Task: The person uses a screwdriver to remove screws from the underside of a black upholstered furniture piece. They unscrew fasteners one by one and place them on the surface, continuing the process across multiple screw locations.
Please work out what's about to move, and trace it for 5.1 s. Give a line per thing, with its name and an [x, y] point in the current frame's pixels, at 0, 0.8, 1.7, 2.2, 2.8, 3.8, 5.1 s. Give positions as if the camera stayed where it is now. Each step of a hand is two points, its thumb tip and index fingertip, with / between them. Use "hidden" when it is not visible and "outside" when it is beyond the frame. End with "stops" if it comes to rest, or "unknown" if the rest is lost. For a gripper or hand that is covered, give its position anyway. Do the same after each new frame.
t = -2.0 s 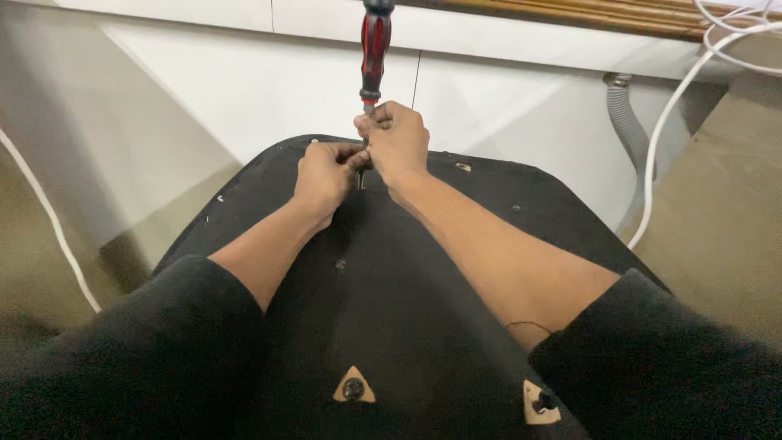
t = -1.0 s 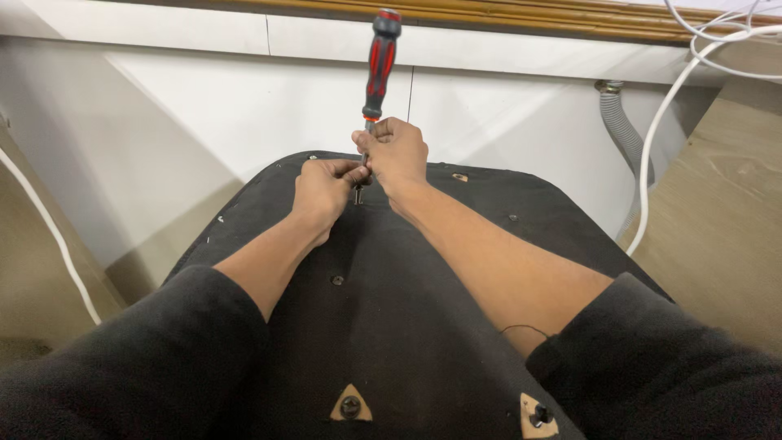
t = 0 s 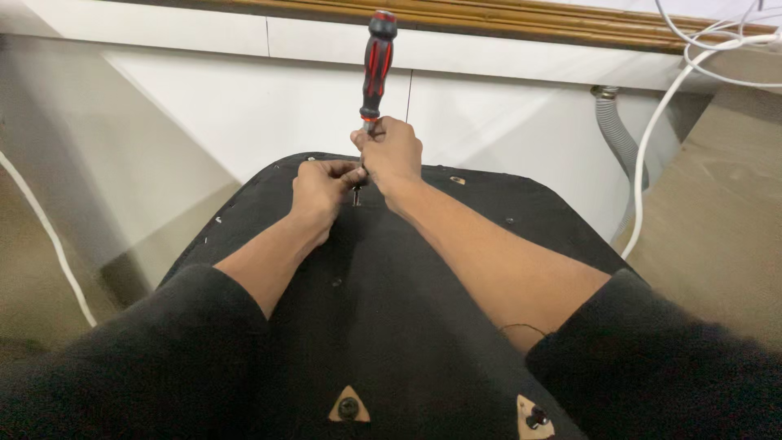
left hand: [360, 171]/[361, 173] [363, 164]/[374, 164] [358, 175]/[360, 175] [361, 174]/[357, 176] [363, 166]/[366, 169] stops
right hand: [356, 136]/[362, 141] [366, 130]/[369, 135] [355, 133]/[360, 136] [358, 131]/[350, 132] [364, 96]/[353, 101] [369, 97]/[362, 103] [356, 104]/[364, 104]

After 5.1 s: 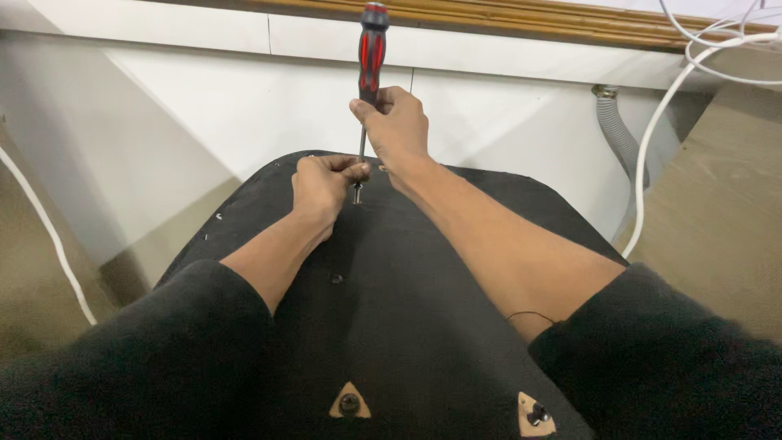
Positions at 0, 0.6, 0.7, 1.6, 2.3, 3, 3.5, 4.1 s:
red and black screwdriver: [368, 94] [367, 94] [367, 97] [359, 128] [324, 132] [334, 134] [344, 140] [370, 148]
silver screw: [357, 194] [359, 194] [359, 195] [374, 227] stops
left hand: [365, 167]/[363, 167] [362, 168]/[364, 168] [365, 169]/[365, 170] [375, 179]/[376, 175] [347, 163]/[351, 173] [350, 164]/[359, 164] [356, 161]/[362, 168] [364, 164]/[375, 174]
right hand: [357, 105]/[365, 105] [358, 106]/[367, 105] [360, 108]/[363, 106] [371, 130]/[352, 140] [356, 208]/[369, 205] [376, 199]/[372, 196] [357, 179]/[355, 184] [355, 188]/[348, 181]

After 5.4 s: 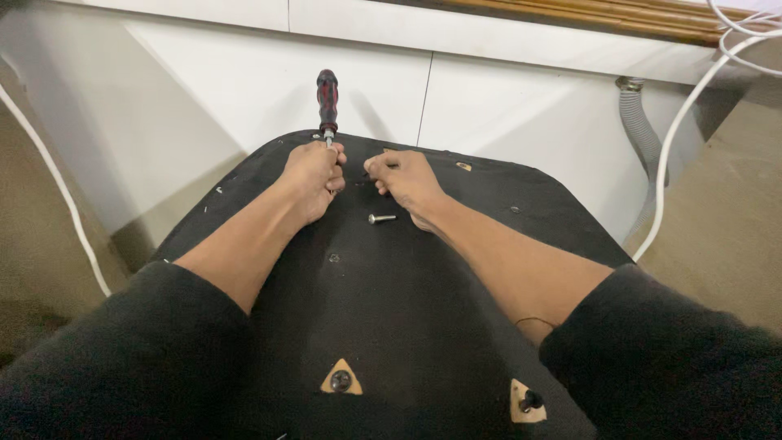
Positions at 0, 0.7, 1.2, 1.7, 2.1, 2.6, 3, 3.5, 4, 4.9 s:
red and black screwdriver: [328, 126] [343, 127] [344, 128] [345, 128] [342, 127] [345, 127] [344, 128] [341, 125] [343, 119] [358, 98]
left hand: [334, 155]/[338, 150] [347, 151]/[351, 152] [348, 150]/[353, 154] [348, 150]/[353, 153] [346, 150]/[351, 152] [349, 150]/[354, 153] [347, 153]/[351, 152] [345, 151]/[350, 152] [345, 144]/[352, 149] [366, 136]/[384, 142]
right hand: [368, 166]/[367, 174] [364, 172]/[368, 166] [366, 176]/[375, 168] [365, 179]/[370, 169] [365, 176]/[364, 170] [362, 175]/[370, 169] [365, 179]/[363, 173] [363, 175]/[367, 173] [365, 170]/[371, 167] [369, 154]/[355, 158]

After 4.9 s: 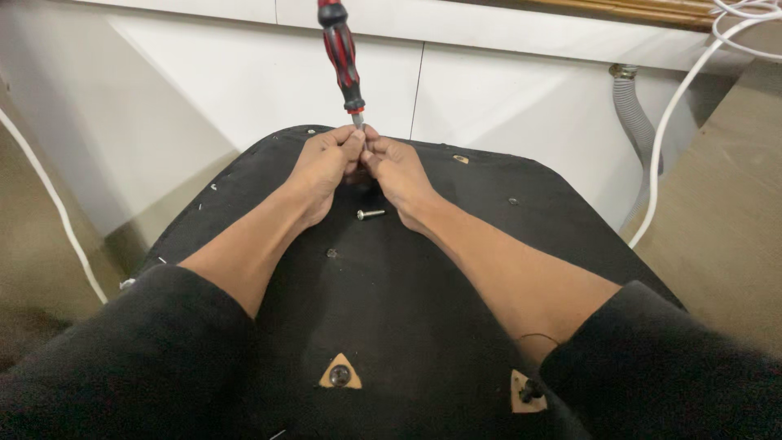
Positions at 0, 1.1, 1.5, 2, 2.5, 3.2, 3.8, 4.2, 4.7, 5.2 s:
red and black screwdriver: [352, 95] [385, 90] [380, 91] [362, 88] [372, 92] [377, 94] [366, 87] stops
left hand: [361, 134]/[379, 140] [351, 171]/[362, 152] [369, 170]/[361, 166] [360, 164]/[359, 161] [358, 160]/[364, 152] [366, 161]/[363, 158] [361, 153]/[367, 153] [363, 155]/[363, 153] [359, 160]/[366, 161] [364, 160]/[366, 161]
right hand: [364, 152]/[350, 157] [366, 139]/[362, 139] [360, 142]/[360, 141] [352, 126]/[357, 134] [357, 124]/[361, 134] [363, 126]/[369, 135] [350, 115]/[354, 126] [353, 118]/[354, 123] [361, 121]/[355, 125] [358, 123]/[353, 124]

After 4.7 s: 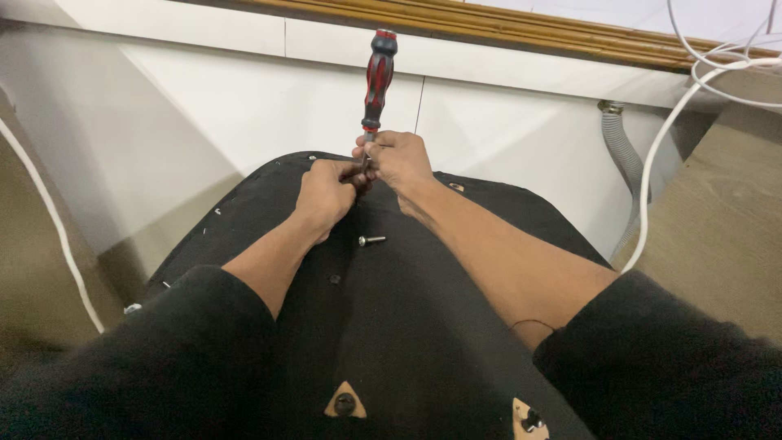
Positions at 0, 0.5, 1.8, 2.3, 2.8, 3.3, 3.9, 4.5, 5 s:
right hand: [366, 143]/[360, 147] [362, 145]/[357, 146] [360, 142]/[363, 144] [360, 139]/[360, 148] [364, 129]/[367, 129] [360, 124]/[370, 127] [365, 125]/[358, 132] [355, 123]/[362, 123] [349, 128]/[371, 123]

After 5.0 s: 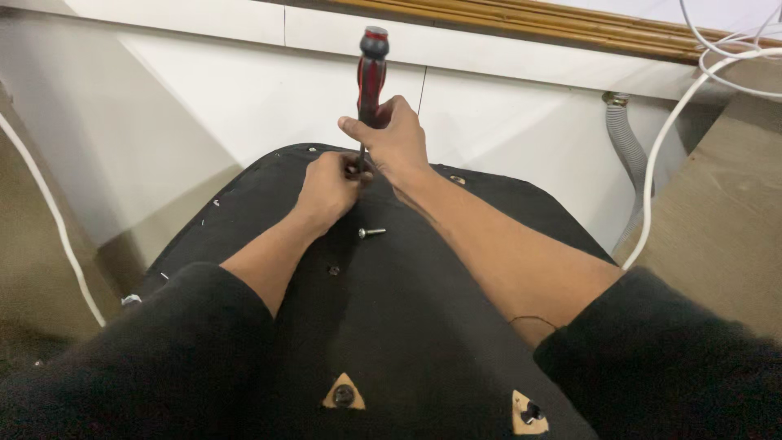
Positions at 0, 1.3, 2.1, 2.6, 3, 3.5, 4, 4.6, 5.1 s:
red and black screwdriver: [367, 114] [365, 110] [369, 112] [367, 111] [365, 110] [375, 113] [382, 113] [483, 169] [493, 193]
left hand: [364, 177]/[366, 170] [351, 175]/[364, 176] [361, 171]/[368, 176] [358, 172]/[368, 182] [351, 179]/[369, 183] [358, 176]/[366, 175] [363, 172]/[369, 172] [396, 174]/[401, 182] [378, 225]/[370, 221]
right hand: [346, 121]/[368, 116] [355, 109]/[350, 107] [358, 113]/[359, 109] [360, 109]/[353, 105] [355, 109]/[351, 105] [365, 117]/[361, 116] [375, 115]/[368, 119] [486, 158]/[474, 167] [503, 179]/[488, 187]

